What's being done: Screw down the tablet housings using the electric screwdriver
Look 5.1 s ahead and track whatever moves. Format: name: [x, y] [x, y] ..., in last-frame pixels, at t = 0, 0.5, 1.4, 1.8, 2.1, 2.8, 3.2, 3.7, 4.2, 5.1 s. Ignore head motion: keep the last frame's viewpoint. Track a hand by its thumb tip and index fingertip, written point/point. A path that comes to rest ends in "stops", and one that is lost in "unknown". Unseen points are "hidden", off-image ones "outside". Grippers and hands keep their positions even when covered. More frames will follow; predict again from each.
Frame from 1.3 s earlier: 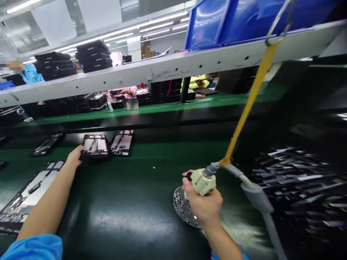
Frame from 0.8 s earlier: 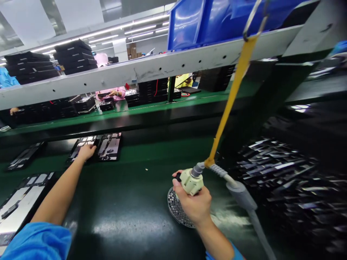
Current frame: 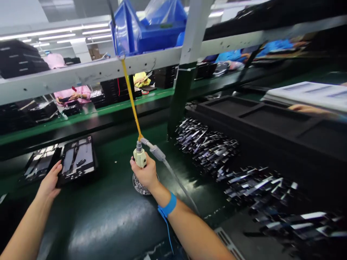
electric screwdriver: [140, 157] [139, 156] [139, 157] [139, 158] [142, 158] [142, 161] [142, 162] [125, 176] [120, 185] [146, 160]
open tablet housing: [79, 157] [115, 199] [115, 197] [114, 196] [114, 196] [108, 177] [107, 178] [103, 177] stops
left hand: [64, 167]/[64, 159] [99, 207]/[95, 195] [117, 235]/[124, 230] [117, 239]/[124, 230] [116, 233]/[122, 226] [115, 209]/[118, 202] stops
right hand: [132, 161]/[133, 160] [130, 161]/[132, 158] [129, 163]/[131, 159] [129, 163]/[131, 160] [130, 163]/[132, 158] [130, 167]/[132, 161] [130, 167]/[132, 161] [111, 185]/[113, 176] [106, 193]/[108, 188] [133, 164]/[137, 158]

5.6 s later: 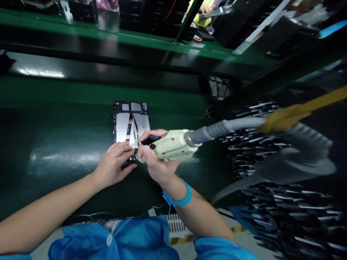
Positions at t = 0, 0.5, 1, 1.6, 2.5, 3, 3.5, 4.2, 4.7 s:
electric screwdriver: [173, 145] [161, 149] [178, 143] [207, 146] [208, 151] [214, 157] [216, 150] [218, 135] [208, 133]
open tablet housing: [132, 130] [130, 127] [130, 113] [103, 73] stops
open tablet housing: [218, 88] [218, 88] [218, 88] [218, 88] [218, 88] [210, 85] [193, 103] [136, 165] [141, 166]
left hand: [134, 164]/[138, 153] [133, 163]/[137, 154] [121, 139]/[123, 133] [135, 115]/[133, 111] [180, 103]/[175, 104] [195, 90]/[188, 88] unknown
right hand: [144, 146]/[151, 135] [133, 151]/[138, 138] [150, 144]/[153, 135] [189, 144]/[193, 138] [200, 151]/[202, 145] [200, 157]/[209, 142] [201, 149]/[205, 142] [186, 132]/[191, 126] [183, 132]/[187, 126]

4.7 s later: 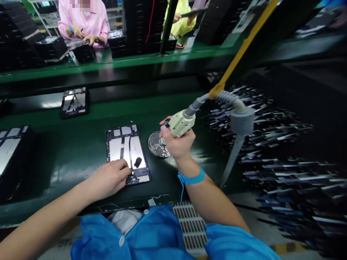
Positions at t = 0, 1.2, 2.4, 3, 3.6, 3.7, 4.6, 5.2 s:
electric screwdriver: [181, 123] [180, 126] [176, 125] [148, 139] [161, 134] [179, 127] [178, 126] [150, 135]
open tablet housing: [127, 154] [126, 146] [126, 137] [125, 133] [127, 135] stops
left hand: [125, 176]/[128, 176] [126, 173]/[130, 169] [127, 161]/[132, 158] [130, 159]/[134, 157] [128, 161]/[133, 157] [128, 161]/[133, 157] [128, 161]/[133, 157] [131, 162]/[133, 155]
right hand: [162, 127]/[165, 122] [161, 129]/[164, 124] [160, 126]/[164, 121] [130, 145]/[133, 136] [141, 138]/[145, 130] [155, 129]/[160, 123] [161, 127]/[165, 123] [132, 139]/[136, 130]

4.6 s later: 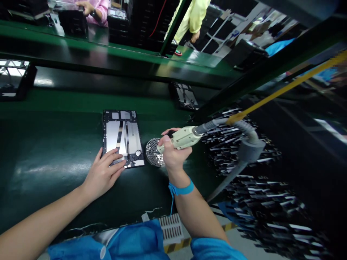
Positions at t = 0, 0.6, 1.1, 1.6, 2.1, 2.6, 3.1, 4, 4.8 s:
electric screwdriver: [184, 138] [163, 150] [150, 152] [144, 152] [205, 143] [196, 152] [195, 148] [176, 132] [177, 137]
open tablet housing: [123, 139] [123, 137] [123, 136] [121, 133] [105, 89] [85, 87] stops
open tablet housing: [185, 96] [185, 96] [185, 96] [185, 96] [185, 96] [186, 93] [186, 93] [121, 170] [118, 165]
left hand: [120, 167]/[126, 163] [123, 169]/[126, 161] [123, 169]/[127, 161] [122, 167]/[126, 159] [110, 105]/[111, 100] [165, 97]/[161, 94] [163, 86]/[158, 86] [107, 182]/[106, 168] [105, 196]/[114, 193]
right hand: [164, 135]/[169, 131] [137, 151]/[144, 140] [125, 154]/[130, 144] [123, 155]/[128, 145] [183, 139]/[187, 135] [186, 150]/[192, 142] [187, 151]/[191, 143] [157, 135]/[161, 129] [157, 141]/[160, 135]

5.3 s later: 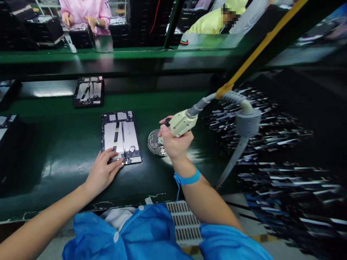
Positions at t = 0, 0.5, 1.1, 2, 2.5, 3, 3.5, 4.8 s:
electric screwdriver: [182, 123] [177, 126] [176, 123] [137, 137] [187, 121] [184, 121] [151, 126] [196, 126]
open tablet housing: [121, 138] [122, 129] [123, 128] [121, 127] [123, 129] [123, 128] [123, 127] [125, 98]
left hand: [119, 165]/[123, 161] [122, 155]/[125, 151] [123, 153]/[126, 150] [122, 154]/[126, 151] [121, 154]/[126, 150] [121, 154]/[126, 150] [125, 157]/[127, 146] [123, 113]/[125, 109]
right hand: [162, 125]/[165, 120] [158, 126]/[163, 121] [150, 124]/[155, 118] [119, 141]/[123, 134] [168, 120]/[174, 115] [165, 121]/[171, 115] [129, 131]/[135, 121] [173, 126]/[177, 121]

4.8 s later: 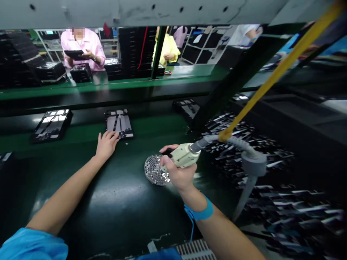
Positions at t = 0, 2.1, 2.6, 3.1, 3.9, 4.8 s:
electric screwdriver: [184, 155] [195, 171] [195, 172] [198, 169] [163, 144] [164, 147]
open tablet housing: [119, 123] [90, 121] stops
open tablet housing: [188, 109] hidden hidden hidden [114, 196] [117, 187]
right hand: [164, 156]/[167, 150] [186, 171]/[190, 160] [187, 169]/[190, 160] [189, 167]/[192, 158] [148, 149]/[150, 144] [148, 152]/[150, 147]

